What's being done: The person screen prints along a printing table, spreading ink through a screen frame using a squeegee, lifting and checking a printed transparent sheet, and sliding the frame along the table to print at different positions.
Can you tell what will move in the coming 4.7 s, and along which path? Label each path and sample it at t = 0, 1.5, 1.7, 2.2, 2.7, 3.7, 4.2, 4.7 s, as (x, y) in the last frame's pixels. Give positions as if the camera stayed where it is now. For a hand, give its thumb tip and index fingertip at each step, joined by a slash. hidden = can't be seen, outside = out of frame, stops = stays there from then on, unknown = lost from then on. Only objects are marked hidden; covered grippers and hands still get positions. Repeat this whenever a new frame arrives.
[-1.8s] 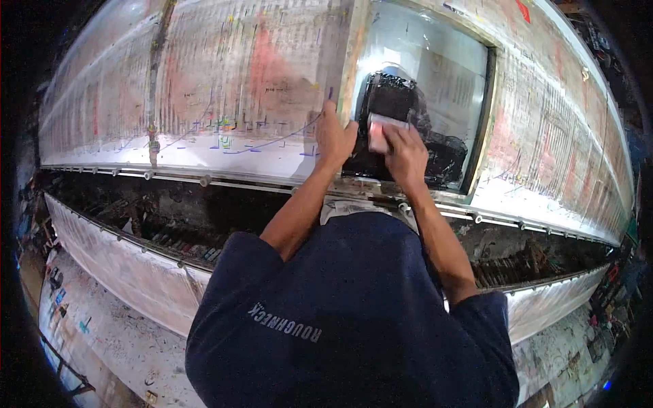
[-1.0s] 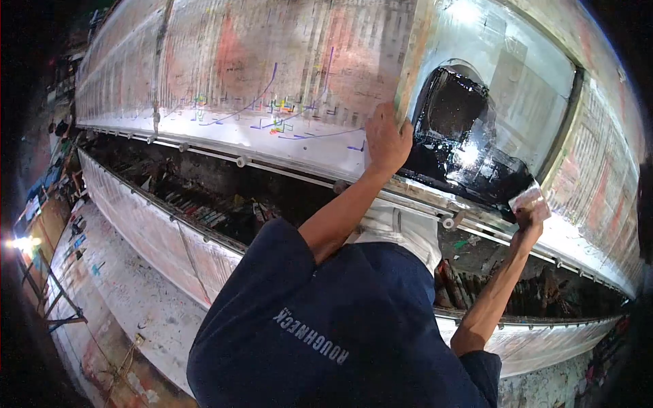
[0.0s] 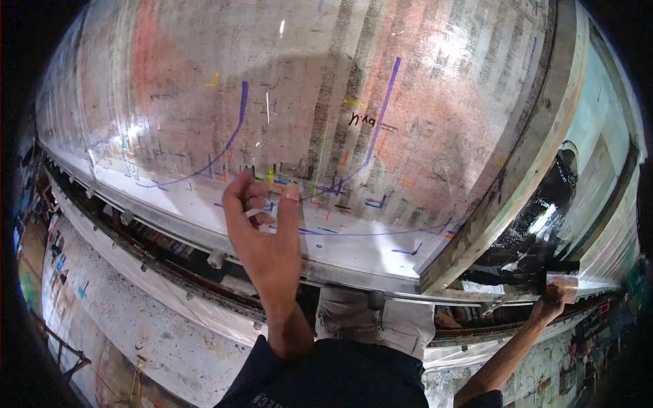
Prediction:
wooden screen printing frame: (571, 163) (565, 176) (564, 175) (565, 174) (562, 173) (583, 219) (584, 209) (585, 209)
small pink squeegee: (562, 280) (560, 287) (560, 286) (560, 286) (559, 285) (561, 278) (543, 294) (508, 280)
left hand: (289, 191)/(252, 178) (277, 198)/(272, 214) (280, 197)/(275, 193) (280, 199)/(274, 197) (274, 206)/(267, 220) (538, 203)/(540, 170) (516, 211)/(505, 187) (509, 207)/(502, 181)
right hand: (563, 294)/(559, 286) (560, 300)/(561, 287) (559, 301)/(560, 288) (559, 301)/(558, 289) (560, 298)/(561, 289) (559, 291)/(567, 278) (544, 301)/(558, 294) (518, 281)/(518, 271)

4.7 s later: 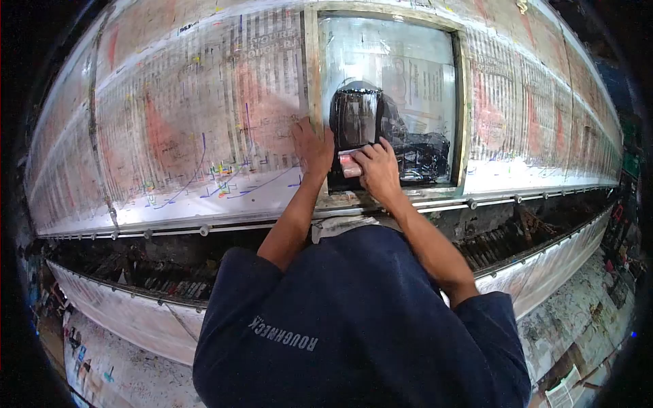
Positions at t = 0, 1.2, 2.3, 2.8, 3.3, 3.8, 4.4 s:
wooden screen printing frame: (390, 98) (485, 112) (482, 113) (516, 114) (529, 126) stops
small pink squeegee: (353, 163) (513, 165) (467, 119) (533, 160) (541, 168) (519, 128) (523, 161)
left hand: (326, 129)/(311, 120) (437, 129)/(422, 118) (436, 133)/(425, 126) (478, 128)/(469, 120) (500, 141)/(495, 136) (499, 140)/(492, 134) (504, 144)/(497, 134)
right hand: (364, 161)/(356, 155) (523, 163)/(515, 160) (474, 132)/(468, 120) (539, 158)/(534, 159) (544, 167)/(541, 162) (522, 137)/(520, 130) (525, 164)/(524, 158)

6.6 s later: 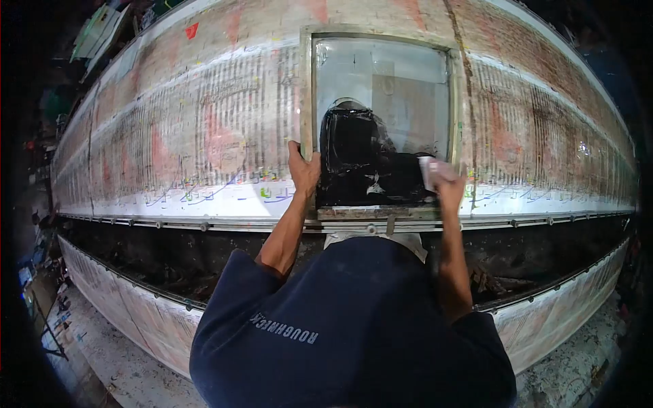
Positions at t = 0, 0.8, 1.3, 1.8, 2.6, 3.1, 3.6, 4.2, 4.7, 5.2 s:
wooden screen printing frame: (383, 119) (458, 130) (450, 135) stops
small pink squeegee: (434, 172) (492, 184) (460, 202) stops
printed transparent sheet: hidden (356, 134) (340, 146) (339, 146) (327, 144) (215, 205) (205, 227) (207, 227) (200, 227) (203, 224)
left hand: (316, 151)/(304, 146) (403, 159)/(394, 155) (295, 175)/(280, 179) (309, 170)/(284, 171) (301, 127)/(331, 109) (107, 170)/(177, 73) (98, 189)/(140, 104) (100, 191)/(136, 114) (94, 200)/(114, 126) (109, 196)/(105, 141)
right hand: (434, 175)/(432, 165) (501, 185)/(500, 180) (460, 211)/(459, 194) (376, 199)/(373, 199) (323, 173)/(322, 191) (324, 272)/(316, 282) (318, 305)/(313, 300) (318, 294)/(314, 296) (317, 293)/(316, 294) (316, 287)/(318, 291)

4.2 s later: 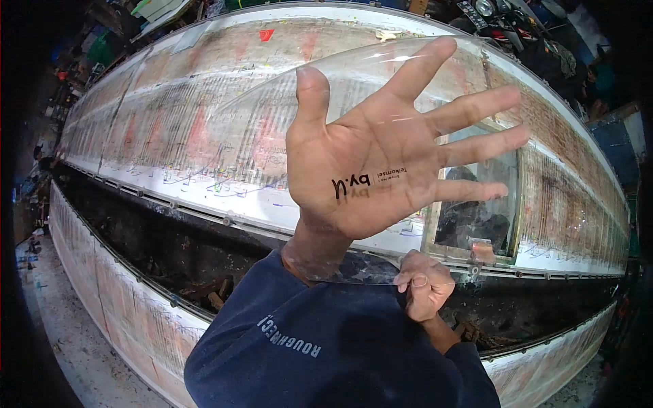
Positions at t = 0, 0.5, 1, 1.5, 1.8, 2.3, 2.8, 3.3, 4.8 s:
printed transparent sheet: (365, 163) (358, 160) (357, 161) (397, 170) (417, 174) (421, 148) (430, 149) (432, 150) (386, 164)
left hand: (307, 53)/(456, 42) (284, 55)/(440, 32) (286, 72)/(423, 29) (286, 116)/(357, 57) (299, 152)/(337, 119) unknown
right hand: (415, 271)/(397, 282) (416, 269)/(399, 280) (413, 265)/(399, 279) (524, 179)/(503, 193) (535, 122)/(529, 139) (550, 54)/(567, 81) (558, 57)/(576, 86) (560, 58)/(572, 85) (386, 205)/(388, 202)

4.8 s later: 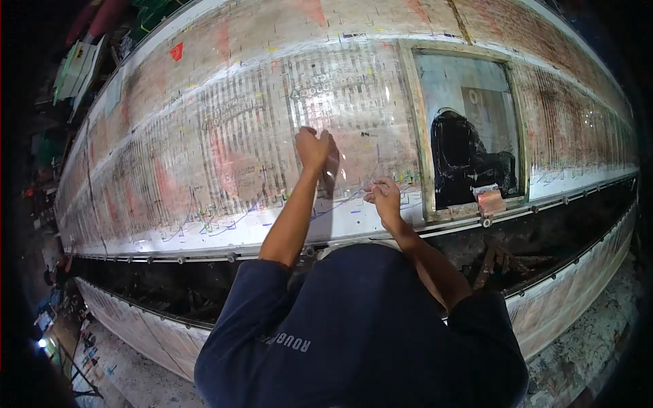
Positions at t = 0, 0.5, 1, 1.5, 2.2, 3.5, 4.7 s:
wooden screen printing frame: (471, 129) (471, 129) (478, 134) (476, 130) (472, 124) (526, 127) (535, 119)
small pink squeegee: (489, 200) (489, 200) (489, 199) (474, 176) (458, 129) (551, 174) (563, 165)
printed transparent sheet: (357, 143) (365, 156) (387, 146) hidden hidden hidden hidden
left hand: (326, 130)/(318, 132) (330, 167)/(317, 167) (434, 167)/(425, 164) (432, 162)/(421, 163) (436, 169)/(420, 160) (503, 157)/(495, 154) (528, 151)/(522, 145)
right hand: (372, 185)/(374, 180) (380, 202)/(378, 210) (495, 212)/(493, 199) (481, 180)/(476, 173) (469, 142)/(459, 138) (553, 176)/(552, 171) (566, 164)/(564, 161)

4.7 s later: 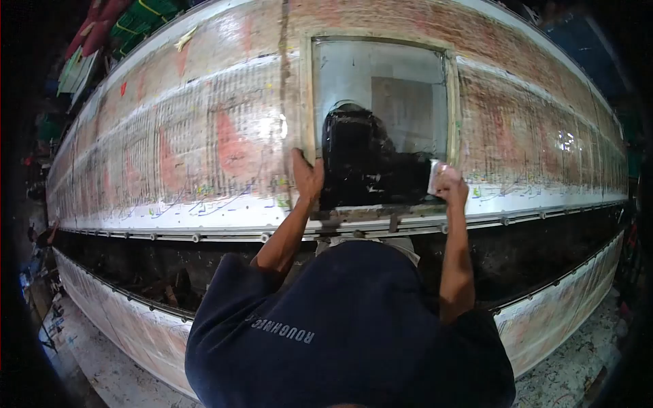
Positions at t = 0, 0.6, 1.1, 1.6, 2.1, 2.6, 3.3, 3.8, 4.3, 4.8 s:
wooden screen printing frame: (381, 120) (438, 135) (438, 128) (441, 131) (495, 129) (503, 140) (503, 140) (516, 136) (542, 146) (542, 146)
small pink squeegee: (441, 178) (480, 182) (411, 146) (421, 162) (527, 167) (523, 187) (487, 161) (536, 178) (556, 184) (533, 146)
left hand: (320, 158)/(307, 151) (389, 164)/(378, 157) (390, 165)/(376, 155) (392, 162)/(378, 156) (459, 149)/(450, 142) (469, 165)/(460, 155) (469, 167)/(461, 158) (495, 162)/(487, 155) (521, 168)/(518, 159) (519, 169)/(514, 160)
right hand: (444, 177)/(444, 173) (484, 183)/(486, 177) (419, 153)/(412, 146) (424, 169)/(418, 161) (532, 166)/(529, 167) (523, 189)/(522, 183) (492, 162)/(486, 162) (537, 177)/(535, 174) (559, 185)/(557, 182) (537, 150)/(534, 144)

